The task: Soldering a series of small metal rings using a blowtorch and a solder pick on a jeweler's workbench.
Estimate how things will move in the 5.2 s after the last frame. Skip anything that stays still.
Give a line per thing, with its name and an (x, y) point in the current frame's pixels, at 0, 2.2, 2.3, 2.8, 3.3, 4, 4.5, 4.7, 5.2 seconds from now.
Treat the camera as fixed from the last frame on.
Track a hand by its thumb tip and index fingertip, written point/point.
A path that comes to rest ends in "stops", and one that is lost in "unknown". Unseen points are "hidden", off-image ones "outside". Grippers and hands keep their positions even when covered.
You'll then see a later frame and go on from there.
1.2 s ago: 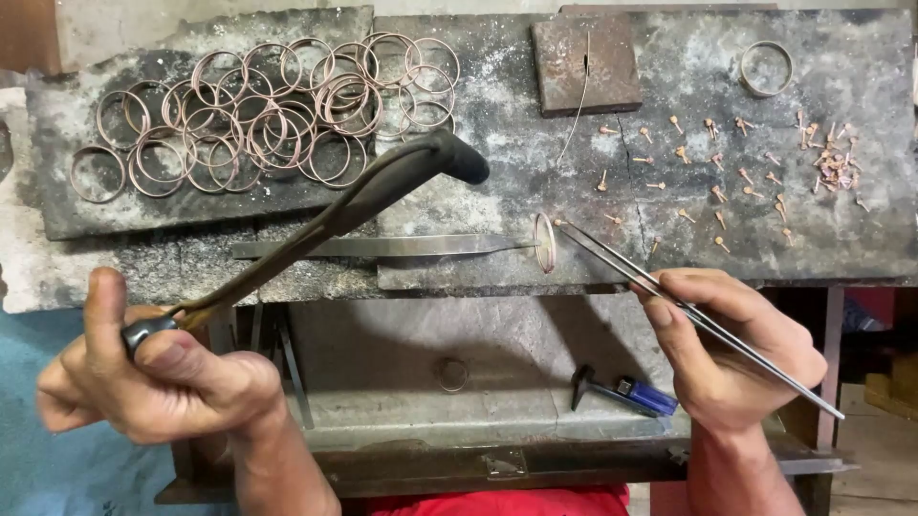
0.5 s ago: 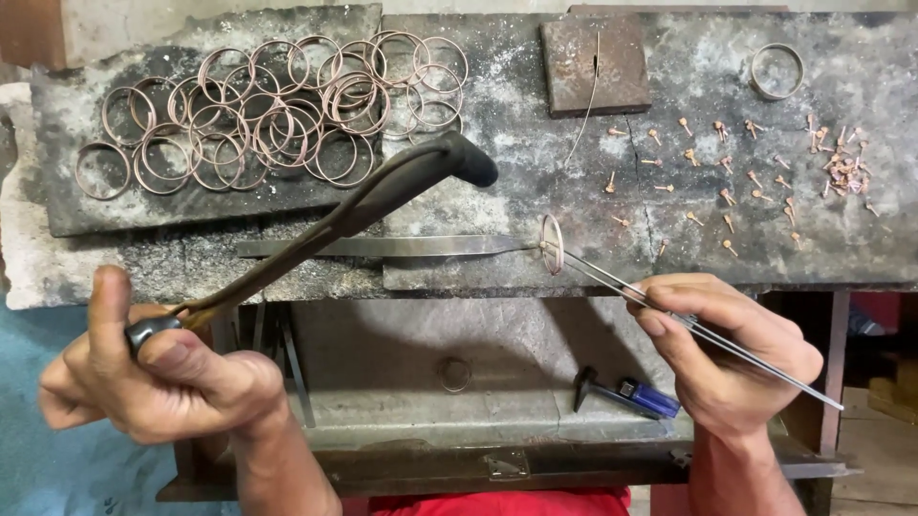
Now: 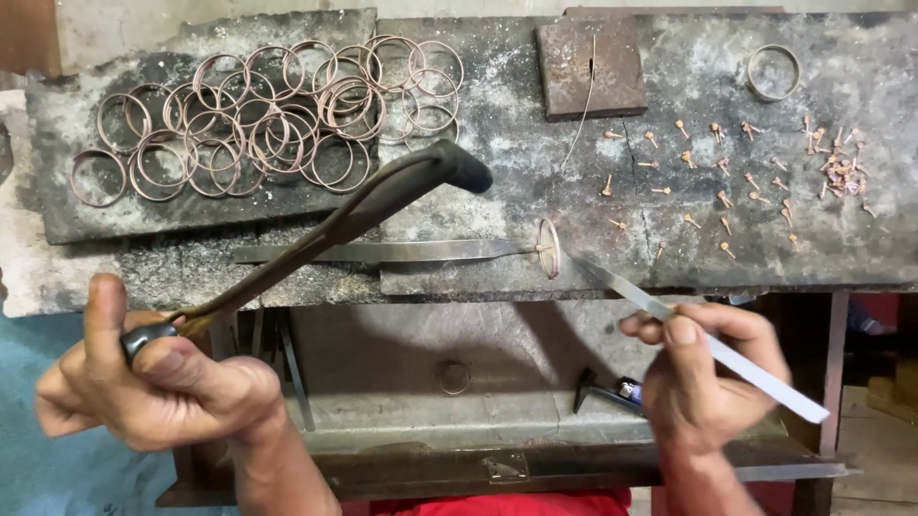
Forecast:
brass blowtorch with black nozzle: (306, 249) (288, 299) (299, 310) (366, 320) stops
long steel tweezers: (697, 337) (706, 356) (723, 359) (705, 332) (699, 332) (704, 323) stops
left hand: (146, 359)/(107, 280) (98, 417)/(90, 430) (98, 424)/(46, 379) (147, 400)/(113, 304) (167, 382)/(134, 297) (160, 383)/(134, 294) (163, 382)/(135, 292) stops
right hand: (682, 324)/(695, 319) (659, 313)/(677, 312) (684, 329)/(695, 308) (666, 319)/(680, 300) (664, 322)/(678, 300) (666, 318)/(680, 292) stops

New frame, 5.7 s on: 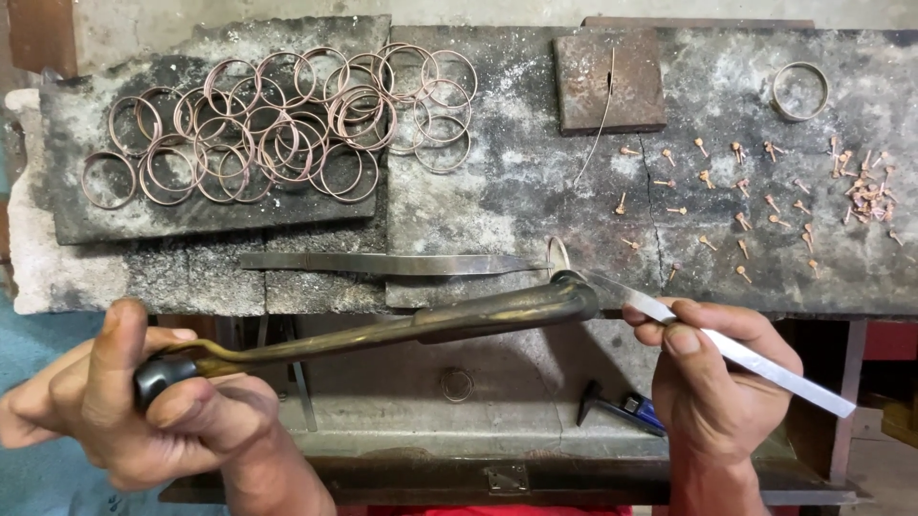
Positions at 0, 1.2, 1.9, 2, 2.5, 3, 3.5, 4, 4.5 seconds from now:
brass blowtorch with black nozzle: (370, 331) (371, 330) (371, 331) (373, 331) (370, 330) (373, 331) (371, 332) (370, 328) (338, 305)
left hand: (165, 398)/(130, 306) (171, 390)/(137, 301) (170, 389)/(133, 304) (171, 389)/(140, 302) (171, 390)/(133, 304) (172, 391)/(135, 305) (173, 394)/(126, 305) (167, 396)/(132, 302) (137, 401)/(85, 314)

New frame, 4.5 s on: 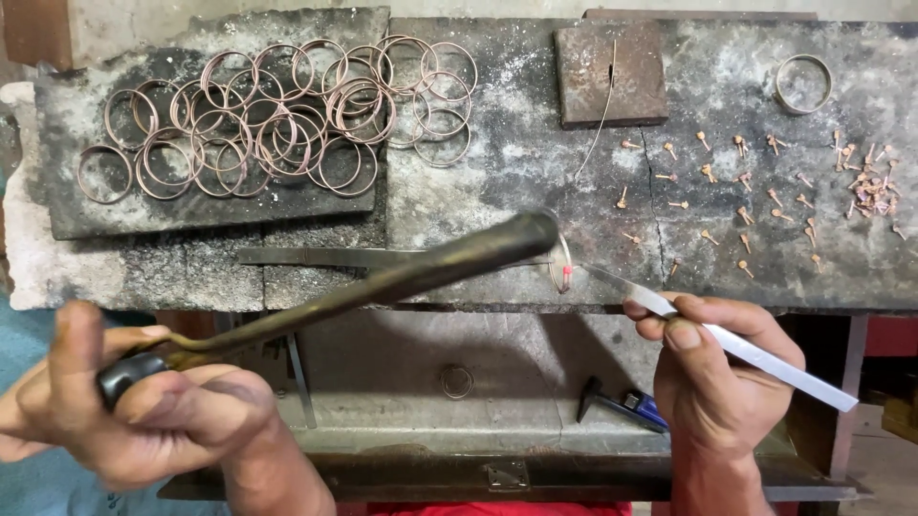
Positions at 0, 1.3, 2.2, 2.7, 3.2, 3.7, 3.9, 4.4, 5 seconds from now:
brass blowtorch with black nozzle: (337, 301) (372, 327) (376, 325) (377, 324) (377, 322) (356, 317) (348, 317) (329, 311) (358, 334)
left hand: (134, 397)/(80, 309) (166, 405)/(121, 310) (169, 399)/(122, 304) (168, 398)/(124, 300) (169, 397)/(126, 302) (153, 399)/(96, 307) (141, 397)/(85, 307) (127, 395)/(75, 307) (157, 397)/(138, 315)
right hand: (680, 332)/(692, 307) (685, 331)/(697, 310) (686, 330)/(696, 312) (686, 331)/(697, 313) (686, 334)/(696, 313) (685, 333)/(695, 312) (686, 333)/(698, 315) (707, 340)/(706, 314) (695, 346)/(701, 317)

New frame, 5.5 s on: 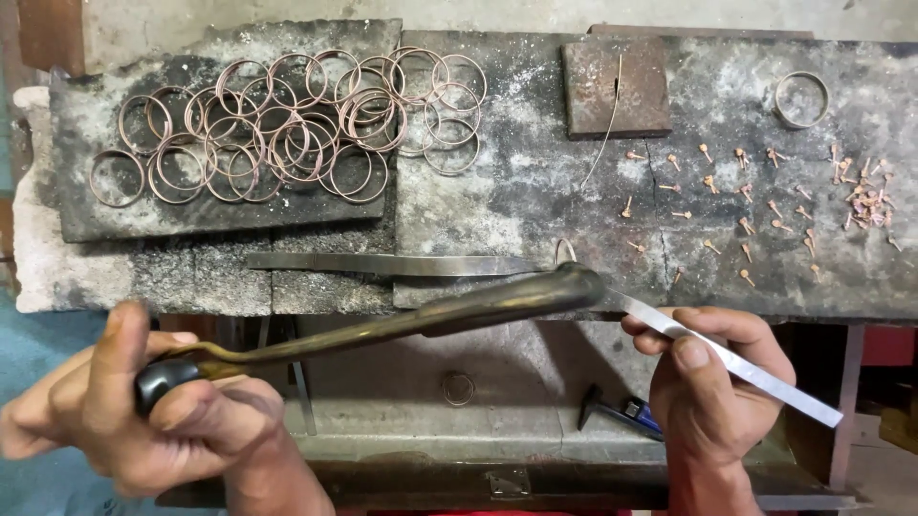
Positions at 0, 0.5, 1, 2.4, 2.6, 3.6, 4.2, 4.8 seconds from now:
brass blowtorch with black nozzle: (373, 328) (231, 240) (219, 222) (132, 167) (126, 155) (558, 119) (569, 95) (570, 102)
long steel tweezers: (717, 353) (749, 355) (730, 343) (607, 119) (659, 104) (682, 376) (663, 330) (663, 327)
copper ring: (452, 113) hidden hidden hidden hidden (557, 284) (555, 267) (552, 264)
left hand: (168, 402)/(127, 313) (76, 413)/(32, 348) (84, 405)/(28, 342) (31, 362)/outside (45, 351)/outside (421, 260)/(419, 260) (439, 239)/(430, 239) (445, 240)/(438, 234)
right hand: (689, 348)/(693, 320) (708, 321)/(695, 308) (684, 304)/(677, 284) (528, 126)/(531, 106) (584, 138)/(574, 102) (633, 349)/(642, 325) (670, 334)/(657, 307) (664, 326)/(655, 299)

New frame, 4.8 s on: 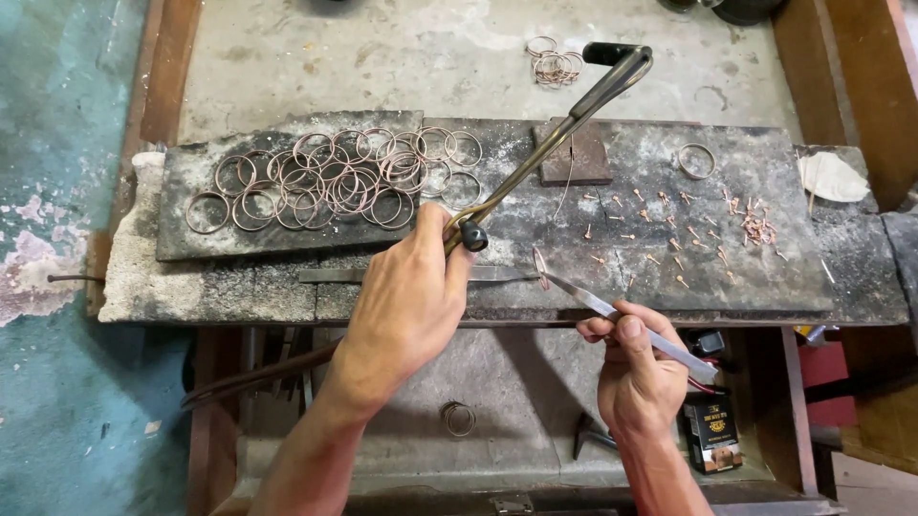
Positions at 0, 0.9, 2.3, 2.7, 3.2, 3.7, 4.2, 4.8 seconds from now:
brass blowtorch with black nozzle: (545, 149) (379, 188) (421, 305) stops
long steel tweezers: (631, 325) (678, 237) (653, 317) stops
thin solder wire: (569, 178) (569, 178) (557, 237) stops
left hand: (462, 246)/(456, 243) (327, 301)/(271, 284) (294, 359)/(251, 292) stops
right hand: (631, 321)/(623, 306) (644, 222)/(641, 214) (638, 322)/(647, 302) stops

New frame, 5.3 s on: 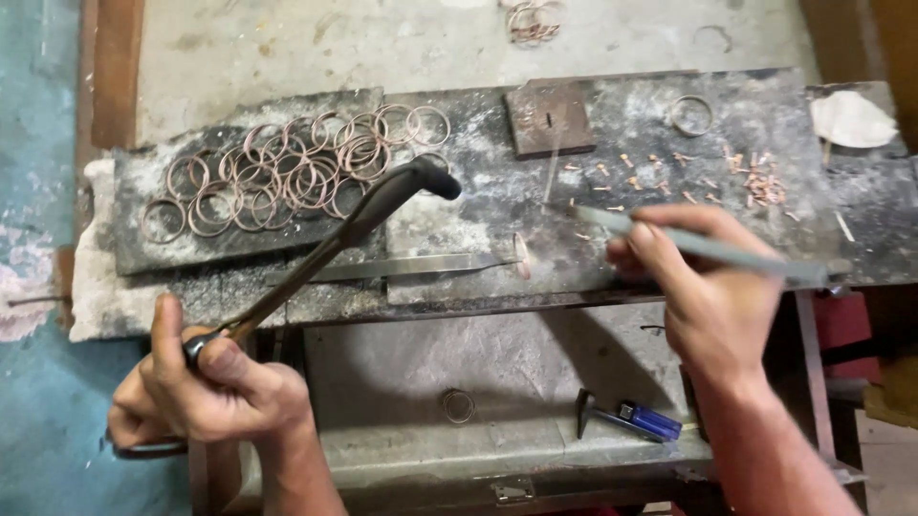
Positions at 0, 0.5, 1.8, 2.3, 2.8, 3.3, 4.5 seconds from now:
brass blowtorch with black nozzle: (318, 261) (320, 268) hidden hidden (318, 285) (322, 286) (325, 291)
long steel tweezers: (688, 241) (746, 277) (749, 311) (731, 282) (732, 312) (690, 306) (692, 309)
thin solder wire: (552, 169) (544, 147) stops
small copper pin: hidden hidden (629, 190) (626, 195) (609, 269) (549, 262) (539, 271)
right hand: (634, 226)/(638, 214) (707, 256)/(724, 233) (719, 287)/(735, 287) (703, 255)/(718, 244) (678, 296)/(690, 286) (648, 306)/(659, 288) (649, 312)/(661, 297)

